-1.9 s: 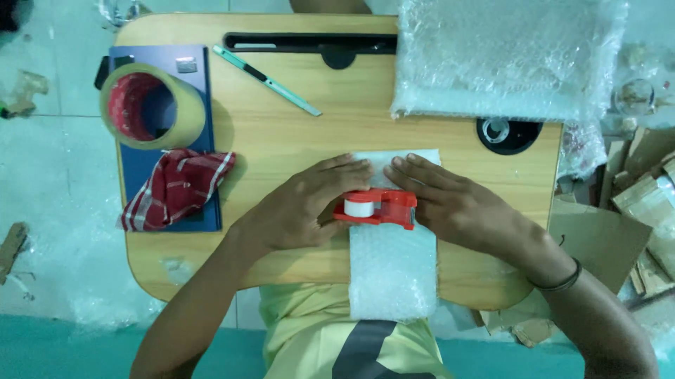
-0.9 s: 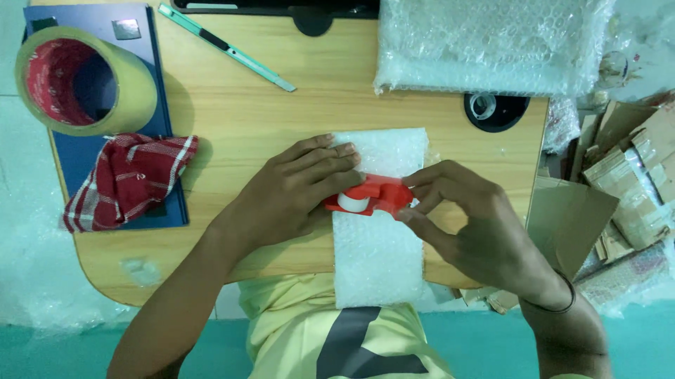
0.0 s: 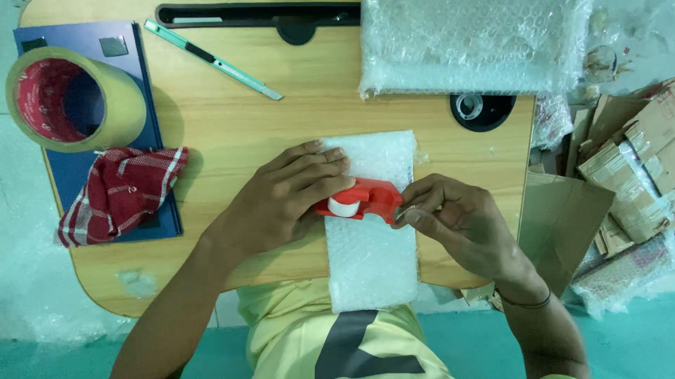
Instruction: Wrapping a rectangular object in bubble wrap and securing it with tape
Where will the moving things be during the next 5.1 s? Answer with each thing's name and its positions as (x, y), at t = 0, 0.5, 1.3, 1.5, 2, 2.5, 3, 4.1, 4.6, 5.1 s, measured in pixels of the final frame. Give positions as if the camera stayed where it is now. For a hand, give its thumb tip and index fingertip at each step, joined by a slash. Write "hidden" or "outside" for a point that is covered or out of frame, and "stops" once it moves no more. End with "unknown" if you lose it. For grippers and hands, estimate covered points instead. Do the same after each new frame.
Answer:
red tape dispenser: (360, 200) (359, 199) (358, 199) (357, 201) (359, 203) (308, 150) (286, 110) stops
left hand: (327, 215)/(350, 178) (329, 210)/(349, 178) (322, 204)/(349, 180) (316, 208)/(350, 184) (332, 217)/(352, 182) (298, 191)/(308, 146) (342, 163)/(326, 114) (357, 246)/(345, 194) (354, 242)/(339, 192) (350, 240)/(338, 191)
right hand: (413, 223)/(423, 225) (409, 219)/(420, 224) (405, 214)/(420, 222) (411, 203)/(421, 211) (419, 212)/(429, 175) (385, 181)/(377, 145) (380, 182)/(376, 151) (361, 186)/(361, 169) (361, 186)/(359, 168) (355, 186)/(337, 162)

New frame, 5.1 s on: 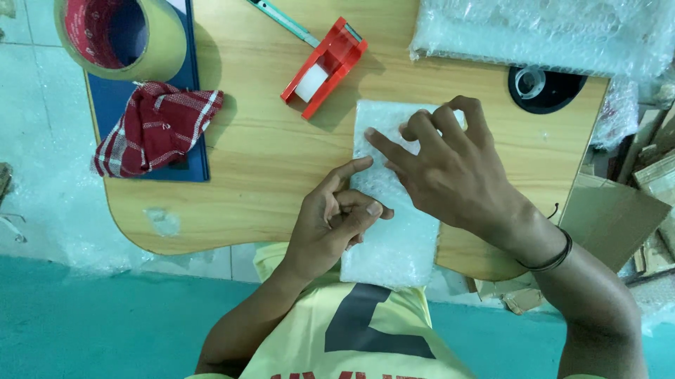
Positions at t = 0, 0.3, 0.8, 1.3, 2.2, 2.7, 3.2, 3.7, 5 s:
red tape dispenser: (325, 68) (325, 68) (325, 68) (325, 68) (325, 68) (373, 68) (383, 71) (384, 77) (384, 96)
left hand: (375, 211)/(368, 161) (359, 211)/(370, 173) (378, 185)/(372, 144) (382, 207)/(367, 159) (339, 113)/(271, 46) (350, 97)/(347, 55) (350, 94)/(355, 57) (356, 90)/(353, 52) (341, 111)/(355, 61)
right hand: (388, 158)/(373, 130) (390, 155)/(374, 128) (388, 157)/(376, 127) (392, 154)/(375, 125) (395, 159)/(392, 102) (413, 82)/(432, 68) (396, 100)/(415, 90) (432, 116)/(445, 113) (438, 125)/(451, 124)

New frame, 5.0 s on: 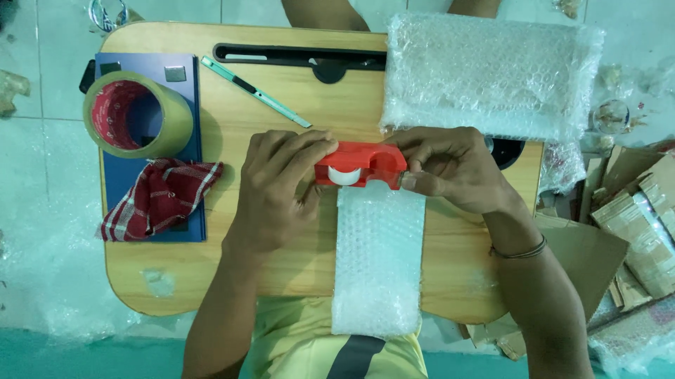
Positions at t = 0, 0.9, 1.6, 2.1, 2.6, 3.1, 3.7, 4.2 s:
red tape dispenser: (360, 165) (355, 164) (354, 163) (355, 165) (355, 161) (355, 157) (354, 157) (281, 145)
left hand: (325, 178)/(334, 141) (313, 183)/(328, 137) (316, 183)/(327, 138) (326, 181)/(329, 139) (329, 174)/(330, 136) (342, 174)/(330, 134) (338, 177)/(324, 138) (266, 173)/(245, 139)
right hand: (407, 186)/(417, 185) (410, 186)/(419, 184) (403, 179)/(415, 177) (402, 177)/(411, 173) (404, 172)/(414, 165) (398, 151)/(405, 159) (407, 153)/(409, 164) (411, 164)/(407, 155)

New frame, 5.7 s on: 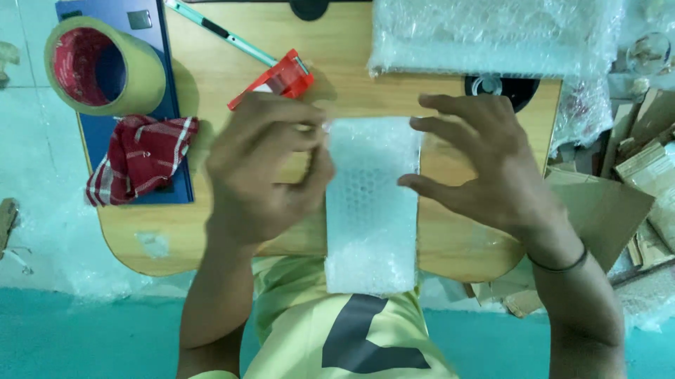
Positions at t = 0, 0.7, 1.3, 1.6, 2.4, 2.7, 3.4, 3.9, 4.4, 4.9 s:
bubble-wrapped rectangular package: (372, 204) (372, 204) (372, 204) (372, 204) (372, 204) (372, 204) (364, 207) (385, 185) (414, 180) (397, 168)
left hand: (326, 129)/(320, 143) (368, 151)/(363, 155) (395, 168)/(391, 165) (385, 171)/(388, 168) (392, 182)/(389, 176) (374, 204)/(376, 174) (324, 206)/(322, 177) (349, 240)/(331, 204) (375, 254)/(361, 176) (353, 247)/(342, 141)
right hand: (408, 178)/(421, 123) (402, 152)/(398, 138) (410, 154)/(397, 135) (403, 165)/(400, 134) (401, 167)/(399, 145) (396, 169)/(400, 147) (391, 173)/(395, 131) (430, 159)/(440, 124) (460, 177)/(501, 115) (444, 186)/(493, 103)

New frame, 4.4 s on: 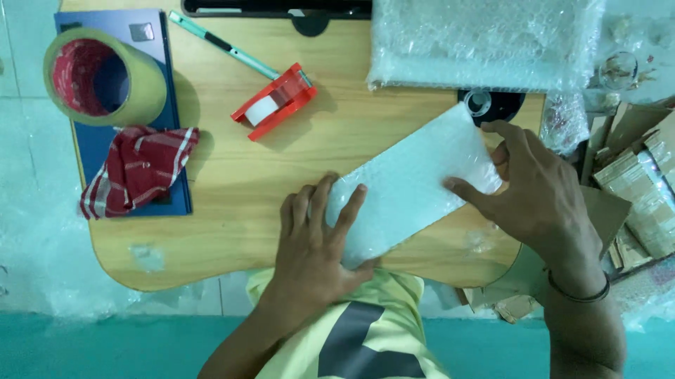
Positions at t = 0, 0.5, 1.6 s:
bubble-wrapped rectangular package: (411, 185) (394, 173) (391, 181)
left hand: (374, 260)/(360, 183) (353, 252)/(342, 149) (368, 206)/(356, 150)
right hand: (454, 184)/(491, 125) (439, 192)/(483, 114) (420, 196)/(482, 121)

